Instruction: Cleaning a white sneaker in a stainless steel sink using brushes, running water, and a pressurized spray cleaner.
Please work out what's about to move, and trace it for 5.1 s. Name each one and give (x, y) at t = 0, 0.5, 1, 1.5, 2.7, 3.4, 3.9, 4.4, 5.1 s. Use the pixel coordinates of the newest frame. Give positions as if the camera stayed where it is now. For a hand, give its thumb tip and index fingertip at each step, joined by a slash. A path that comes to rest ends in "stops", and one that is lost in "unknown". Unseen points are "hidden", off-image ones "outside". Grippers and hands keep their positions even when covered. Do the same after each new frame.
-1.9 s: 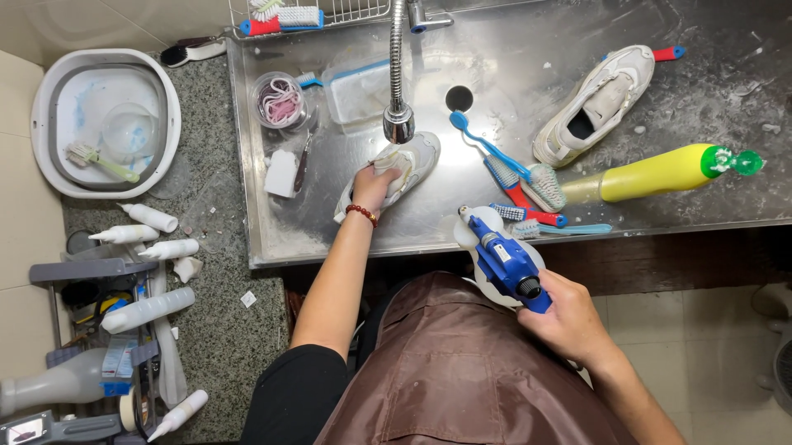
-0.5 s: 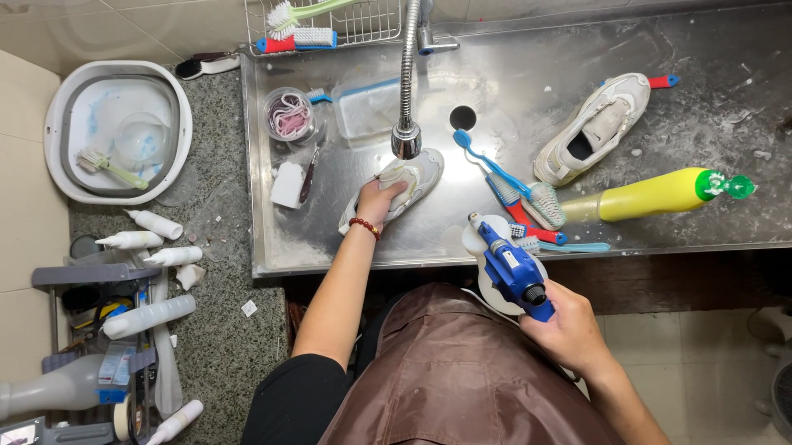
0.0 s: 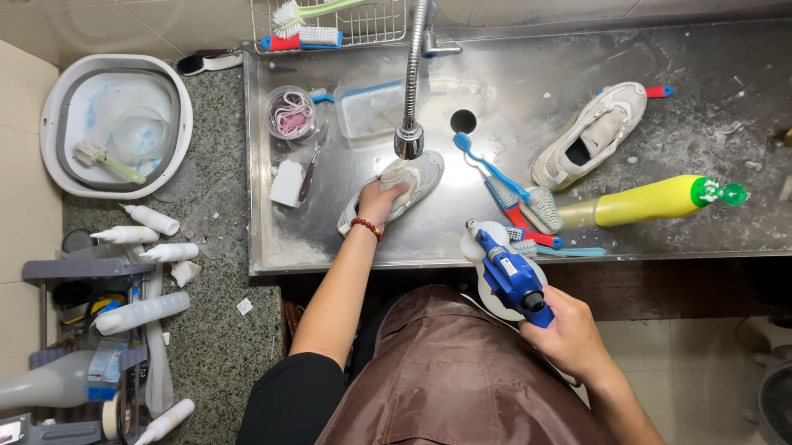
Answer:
white sneaker: (396, 190) (393, 191) (391, 199) (403, 214) (386, 198) stops
blue spray gun with white tank: (507, 272) (498, 266) (495, 267) (517, 283) (487, 286) (483, 285) (492, 278) stops
left hand: (405, 184)/(403, 176) (406, 186)/(403, 176) (418, 201)/(407, 190) (421, 226)/(426, 225) (379, 207)/(383, 221) stops
right hand: (527, 325)/(531, 306) (518, 318)/(523, 299) (510, 317)/(506, 289) (530, 338)/(527, 314) (515, 335)/(513, 309) (512, 333)/(502, 301) (518, 329)/(517, 305) (516, 326)/(511, 301) (513, 329)/(506, 302)

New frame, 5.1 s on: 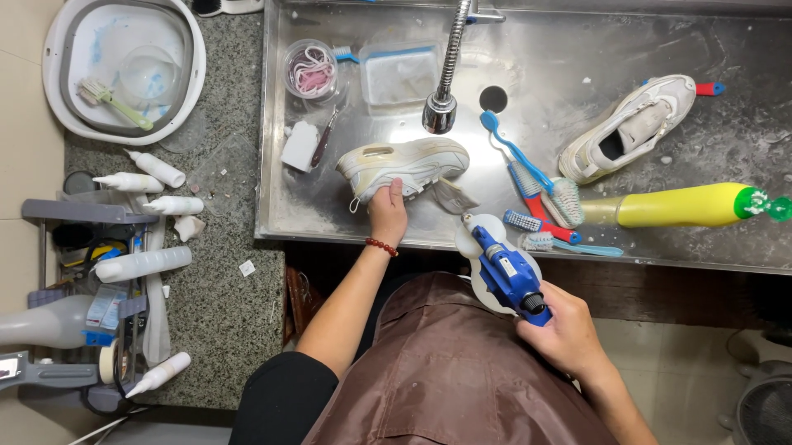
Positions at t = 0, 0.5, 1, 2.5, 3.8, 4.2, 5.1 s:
left hand: (398, 179)/(401, 191) (398, 177)/(401, 189) (400, 175)/(406, 187) (384, 168)/(394, 172) (385, 173)/(397, 170) stops

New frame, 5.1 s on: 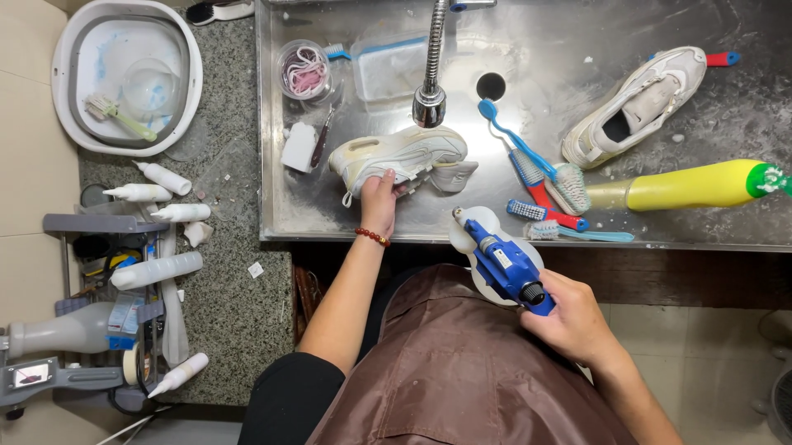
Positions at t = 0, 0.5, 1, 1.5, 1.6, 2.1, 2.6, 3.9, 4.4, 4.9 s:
blue spray gun with white tank: (500, 261) (499, 261) (502, 263) (497, 262) (496, 260) (488, 251) (486, 251) (530, 280) (522, 280) (519, 283)
right hand: (527, 313)/(521, 279) (527, 312)/(521, 279) (528, 317)/(523, 283) (523, 316)/(518, 280) (520, 314)/(516, 279) (508, 299)/(510, 273) (506, 300)/(506, 267) (555, 341)/(554, 310) (552, 341)/(548, 303) (549, 340)/(544, 299)

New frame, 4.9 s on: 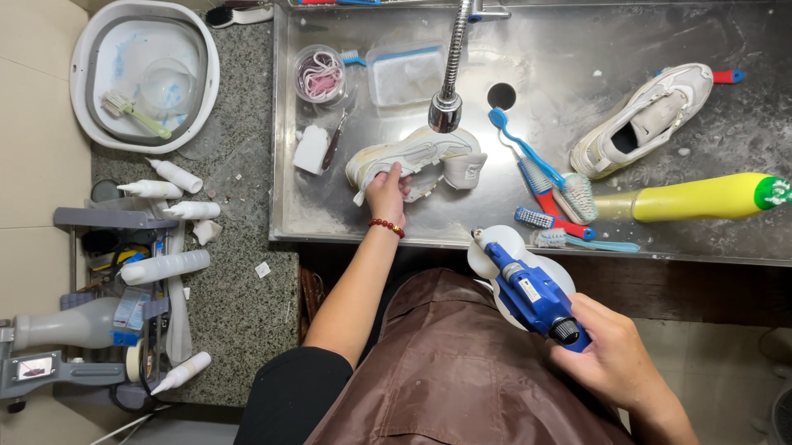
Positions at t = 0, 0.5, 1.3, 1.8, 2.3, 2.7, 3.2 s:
blue spray gun with white tank: (526, 288) (517, 281) (519, 271) (518, 266) (544, 266) (552, 270) (562, 267)
left hand: (396, 164)/(404, 166) (396, 165)/(405, 168) (396, 169)/(405, 171) (396, 169)/(404, 172) (414, 168)/(408, 168) (466, 179)/(454, 134) (425, 142)/(416, 135)
right hand: (555, 345)/(551, 305) (544, 340)/(542, 302) (545, 328)/(544, 298) (541, 325)/(550, 303) (560, 321)/(562, 297) (567, 324)/(570, 301) (572, 324)/(576, 299)

